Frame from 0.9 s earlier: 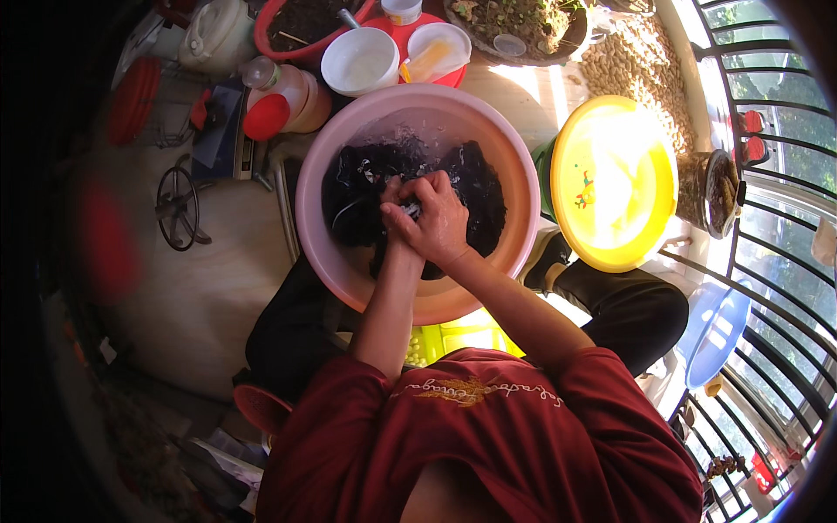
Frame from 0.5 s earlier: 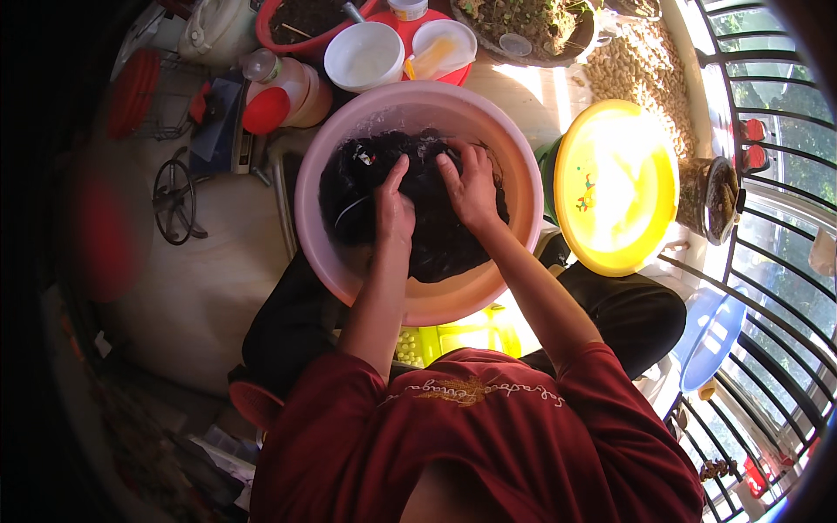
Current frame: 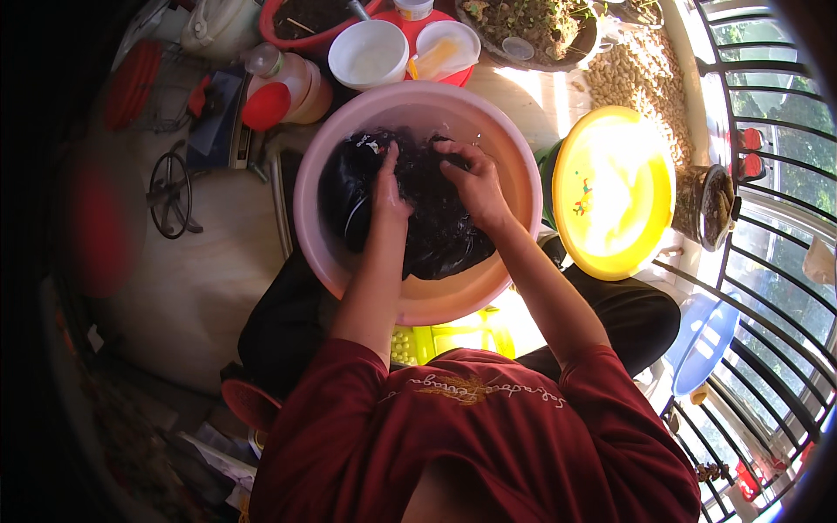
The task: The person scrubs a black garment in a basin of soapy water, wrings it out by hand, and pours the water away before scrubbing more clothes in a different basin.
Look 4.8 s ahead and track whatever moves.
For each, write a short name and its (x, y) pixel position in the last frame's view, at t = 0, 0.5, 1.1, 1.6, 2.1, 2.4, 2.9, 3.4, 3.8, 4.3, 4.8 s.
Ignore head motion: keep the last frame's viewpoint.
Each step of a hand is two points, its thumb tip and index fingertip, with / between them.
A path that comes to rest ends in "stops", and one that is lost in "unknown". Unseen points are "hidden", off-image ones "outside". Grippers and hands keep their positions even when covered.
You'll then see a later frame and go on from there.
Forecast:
wet black garment: (416, 203) (412, 194) (415, 206) (415, 191) (420, 201) (421, 201) (415, 187) (410, 187) (412, 197) (414, 204) (422, 201)
left hand: (394, 145)/(409, 146) (395, 173)/(410, 172) (406, 159)/(397, 159) (400, 162)/(412, 175) (411, 156)/(411, 152) (407, 150)/(407, 150) (398, 180)/(416, 172) (373, 171)/(422, 157) (360, 187)/(413, 168) (378, 180)/(411, 164) (399, 164)/(400, 159)
right hand: (442, 172)/(440, 152) (405, 196)/(418, 185) (465, 168)/(454, 156) (400, 216)/(413, 204) (446, 183)/(457, 158) (453, 159)/(450, 152) (389, 221)/(403, 201) (434, 187)/(430, 148) (437, 183)/(417, 153) (397, 261)/(400, 234) (444, 194)/(461, 153)

